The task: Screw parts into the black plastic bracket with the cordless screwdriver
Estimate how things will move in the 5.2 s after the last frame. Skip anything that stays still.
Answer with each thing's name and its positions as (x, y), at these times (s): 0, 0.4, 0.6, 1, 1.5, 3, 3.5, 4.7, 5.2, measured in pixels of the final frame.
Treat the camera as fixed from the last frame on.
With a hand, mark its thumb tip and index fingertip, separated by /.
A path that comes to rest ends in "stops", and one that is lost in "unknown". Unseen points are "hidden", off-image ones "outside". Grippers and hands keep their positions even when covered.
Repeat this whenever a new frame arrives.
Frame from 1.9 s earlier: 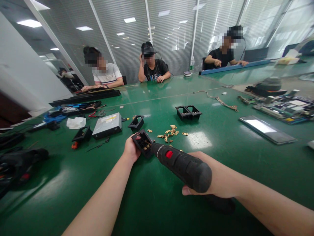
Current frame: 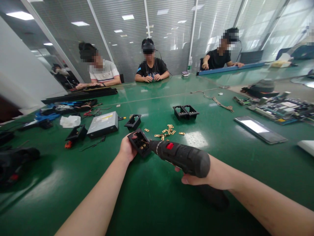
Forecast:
black cordless screwdriver: (183, 156) (181, 158) (181, 158) (181, 160) (180, 161) (179, 163) (180, 162) (178, 164) (180, 160)
right hand: (183, 184)/(172, 162) (181, 186)/(174, 164) (182, 187)/(180, 170) (182, 188)/(179, 168) (182, 190)/(179, 169) (184, 193)/(184, 180) (183, 194)/(183, 176) (184, 194)/(182, 178) (182, 190)/(187, 177)

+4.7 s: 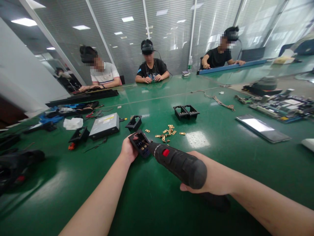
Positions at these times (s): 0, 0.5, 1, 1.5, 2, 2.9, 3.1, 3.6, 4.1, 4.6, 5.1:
right hand: (185, 194)/(183, 179) (183, 191)/(188, 177) (182, 193)/(187, 177) (182, 197)/(183, 180) (183, 196)/(181, 178) (184, 191)/(184, 180) (185, 192)/(188, 182) (184, 192)/(182, 178) (183, 196)/(179, 174) (184, 197)/(182, 176) (184, 199)/(182, 179)

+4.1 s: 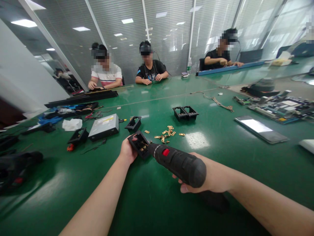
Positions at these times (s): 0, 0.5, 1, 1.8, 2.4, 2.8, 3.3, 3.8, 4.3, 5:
right hand: (182, 198)/(178, 175) (183, 199)/(181, 177) (183, 201)/(181, 180) (183, 201)/(181, 178) (183, 201)/(181, 179) (181, 200)/(180, 176) (182, 201)/(179, 176) (182, 199)/(177, 169) (182, 197)/(181, 173) (182, 198)/(184, 177)

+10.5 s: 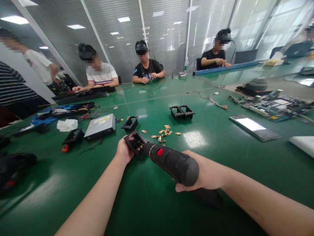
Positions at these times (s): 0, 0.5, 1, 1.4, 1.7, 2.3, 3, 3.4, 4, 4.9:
right hand: (177, 197)/(176, 177) (178, 197)/(178, 176) (178, 197)/(176, 177) (177, 195)/(175, 173) (178, 196)/(176, 175) (178, 194)/(176, 176) (177, 196)/(174, 178) (177, 195)/(175, 178) (177, 195)/(173, 177) (179, 200)/(168, 175)

